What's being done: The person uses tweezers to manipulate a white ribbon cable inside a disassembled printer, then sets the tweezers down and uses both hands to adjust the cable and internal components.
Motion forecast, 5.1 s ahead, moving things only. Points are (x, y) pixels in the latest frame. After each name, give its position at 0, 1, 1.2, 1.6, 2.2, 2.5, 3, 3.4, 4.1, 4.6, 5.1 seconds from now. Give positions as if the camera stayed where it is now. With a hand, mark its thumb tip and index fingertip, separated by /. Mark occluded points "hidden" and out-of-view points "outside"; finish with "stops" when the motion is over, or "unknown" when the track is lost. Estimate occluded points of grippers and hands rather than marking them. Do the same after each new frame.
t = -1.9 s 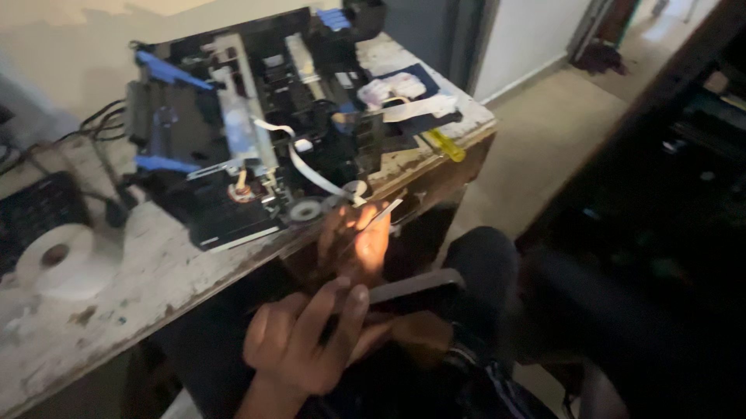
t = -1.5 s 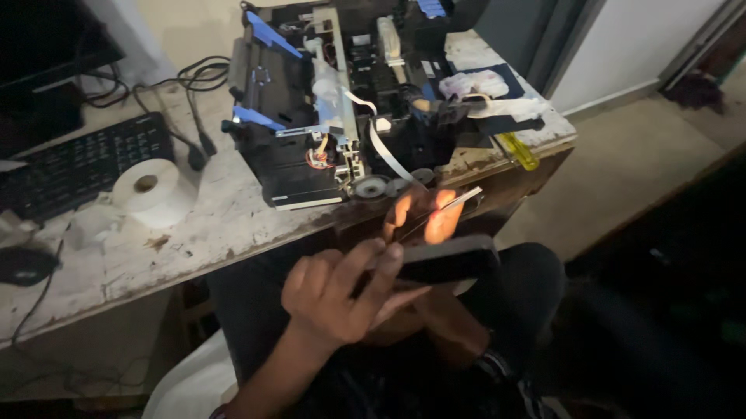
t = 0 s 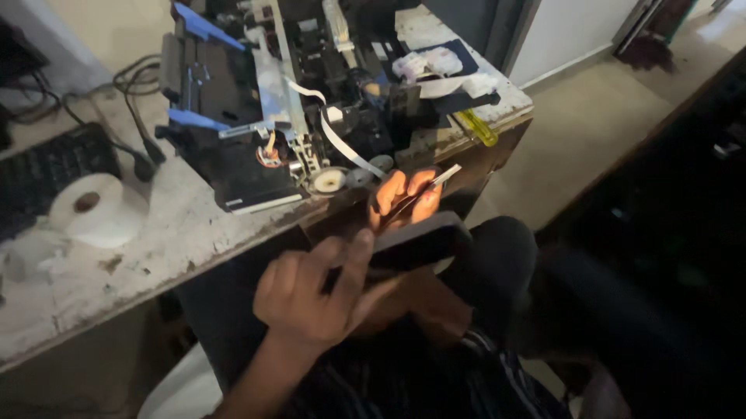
black smartphone: (402, 249) (375, 221) (395, 235) (426, 245) hidden hidden hidden (481, 298) stops
metal tweezers: (422, 192) (428, 166) (412, 175) (395, 187) (410, 188) (429, 199) (397, 208) (385, 203) (409, 180) (393, 179) (375, 169)
white ribbon cable: (331, 135) (331, 135) (331, 135) (331, 135) (331, 135) (331, 135) (331, 135) (331, 135) (331, 135) (327, 159) (333, 163)
left hand: (399, 270)/(365, 230) (389, 248)/(348, 191) (408, 254)/(358, 203) (425, 265)/(409, 238) (441, 309)/(422, 251) (384, 268)/(358, 227) (352, 230)/(336, 212) (326, 213)/(326, 213) (274, 108)/(281, 99) (315, 128)/(320, 125) (306, 129)/(320, 123)
right hand: (420, 205)/(417, 184) (384, 198)/(390, 175) (374, 206)/(380, 179) (432, 268)/(406, 236) (430, 258)/(413, 228) (445, 189)/(428, 181) (400, 214)/(382, 201) (348, 211)/(362, 197) (382, 177)/(413, 174) (372, 179)/(400, 173) (351, 161)/(377, 163)

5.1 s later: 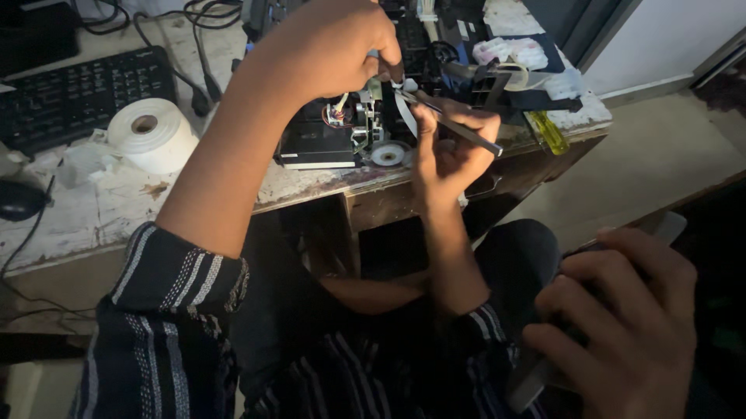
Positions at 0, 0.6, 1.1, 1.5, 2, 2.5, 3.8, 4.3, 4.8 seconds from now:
metal tweezers: (449, 123) (440, 118) (443, 118) (461, 114) (455, 112) (452, 117) (448, 121) (439, 126) (428, 129)
white ribbon cable: (403, 108) (400, 101) (404, 94) (405, 104) (403, 107) (403, 107) (402, 106) (402, 99) (408, 85)
left hand: (377, 62)/(394, 59) (390, 64)/(397, 62) (378, 45)/(382, 42) (392, 74)/(387, 66) (391, 72)/(389, 72) (394, 72)/(394, 73) (395, 67)/(390, 70) (395, 70)/(391, 65) (382, 53)/(392, 45)
right hand: (423, 109)/(452, 118) (414, 102)/(441, 113) (418, 100)/(437, 108) (429, 93)/(455, 102) (426, 94)/(453, 102) (425, 100)/(452, 108) (423, 101)/(449, 112) (415, 108)/(438, 117) (407, 113)/(422, 115)

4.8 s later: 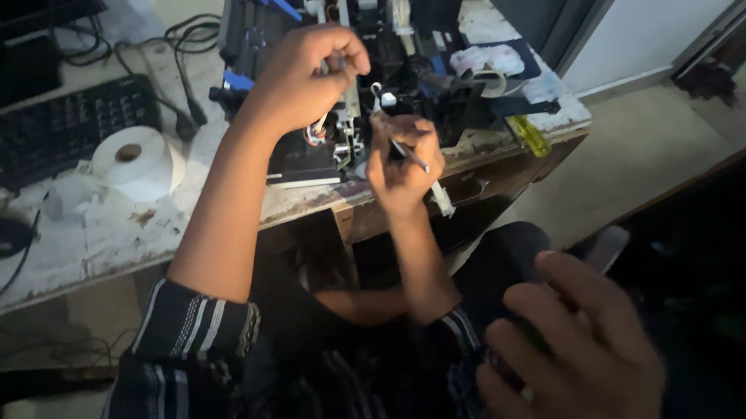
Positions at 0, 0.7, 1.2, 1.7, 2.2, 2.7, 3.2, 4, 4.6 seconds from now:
metal tweezers: (400, 145) (417, 136) (416, 138) (418, 137) (413, 147) (412, 143) (414, 147) (413, 145) (404, 149)
white ribbon cable: (378, 105) (383, 110) (380, 114) (378, 116) (377, 113) (377, 119) stops
left hand: (352, 76)/(360, 68) (364, 87)/(362, 81) (361, 91)/(365, 85) (359, 95)/(363, 88) (367, 94)/(367, 85) (365, 97)/(367, 90) (363, 98)/(363, 91) (361, 94)/(363, 91) (360, 92)/(362, 87)
right hand: (379, 131)/(393, 132) (393, 120)/(418, 130) (393, 120)/(416, 131) (394, 119)/(415, 129) (393, 130)/(417, 142) (392, 127)/(417, 140) (391, 126)/(414, 140) (390, 124)/(413, 141) (382, 125)/(407, 147)

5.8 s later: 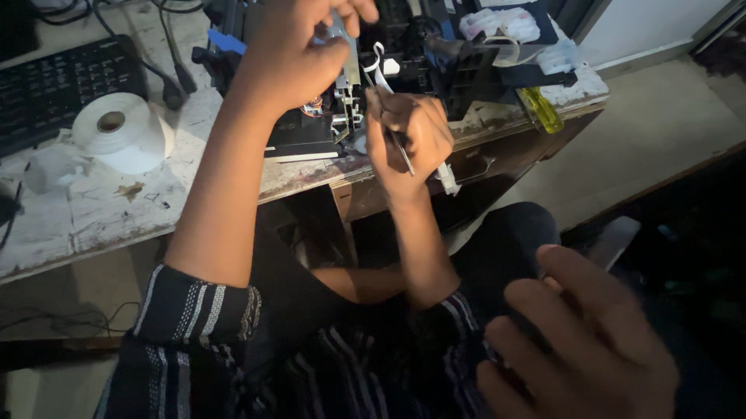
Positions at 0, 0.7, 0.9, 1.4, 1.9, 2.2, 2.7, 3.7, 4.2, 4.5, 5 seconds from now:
metal tweezers: (390, 129) (405, 126) (405, 124) (397, 124) (388, 123) (406, 111) (412, 110) (397, 121) (407, 123) (406, 119) (406, 116)
left hand: (336, 40)/(364, 26) (361, 59)/(370, 56) (363, 63)/(371, 58) (363, 65)/(370, 52) (364, 65)/(368, 54) (363, 56)/(371, 47) (365, 53)/(368, 45) (368, 54)/(370, 47) unknown
right hand: (368, 96)/(387, 119) (381, 94)/(400, 120) (382, 94)/(401, 118) (368, 101)/(393, 105) (373, 110)/(386, 94) (382, 93)/(399, 95) (389, 89)/(401, 91) (377, 94)/(399, 122) (384, 93)/(392, 108) stops

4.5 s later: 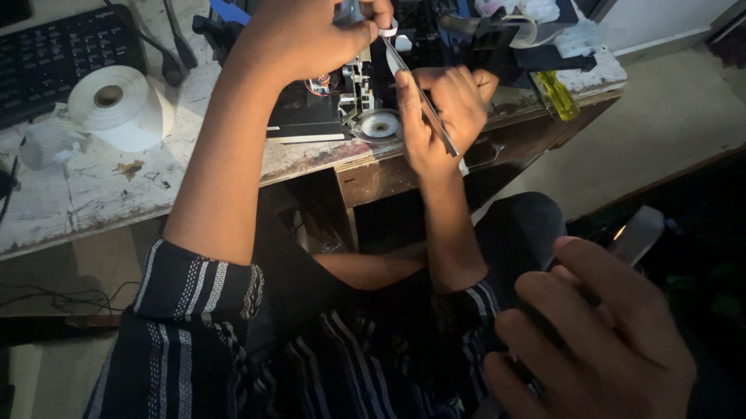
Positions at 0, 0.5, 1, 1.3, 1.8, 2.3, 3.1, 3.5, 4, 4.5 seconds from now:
left hand: (378, 26)/(379, 20) (369, 26)/(380, 23) (359, 11)/(370, 9) (376, 31)/(379, 19) (381, 31)/(382, 23) (380, 27)/(382, 20) (356, 7)/(358, 7) (356, 9)/(362, 10) (382, 24)/(384, 18) (375, 31)/(382, 29)

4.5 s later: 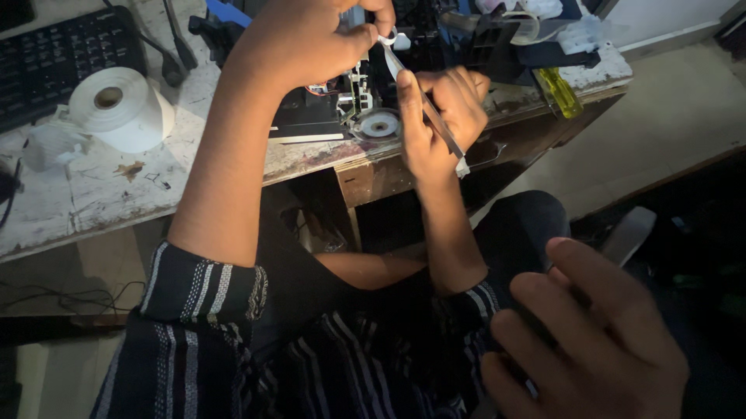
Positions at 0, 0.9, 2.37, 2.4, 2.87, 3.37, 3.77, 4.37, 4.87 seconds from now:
metal tweezers: (425, 105) (421, 108) (421, 105) (421, 105) (417, 111) (400, 109) (403, 104) (404, 109) (415, 112)
right hand: (399, 73)/(408, 92) (398, 76)/(408, 98) (397, 74)/(406, 92) (396, 74)/(406, 93) (392, 79)/(404, 100) (387, 86)/(396, 101) (387, 78)/(397, 92) (387, 80)/(397, 96) (400, 80)/(406, 97)

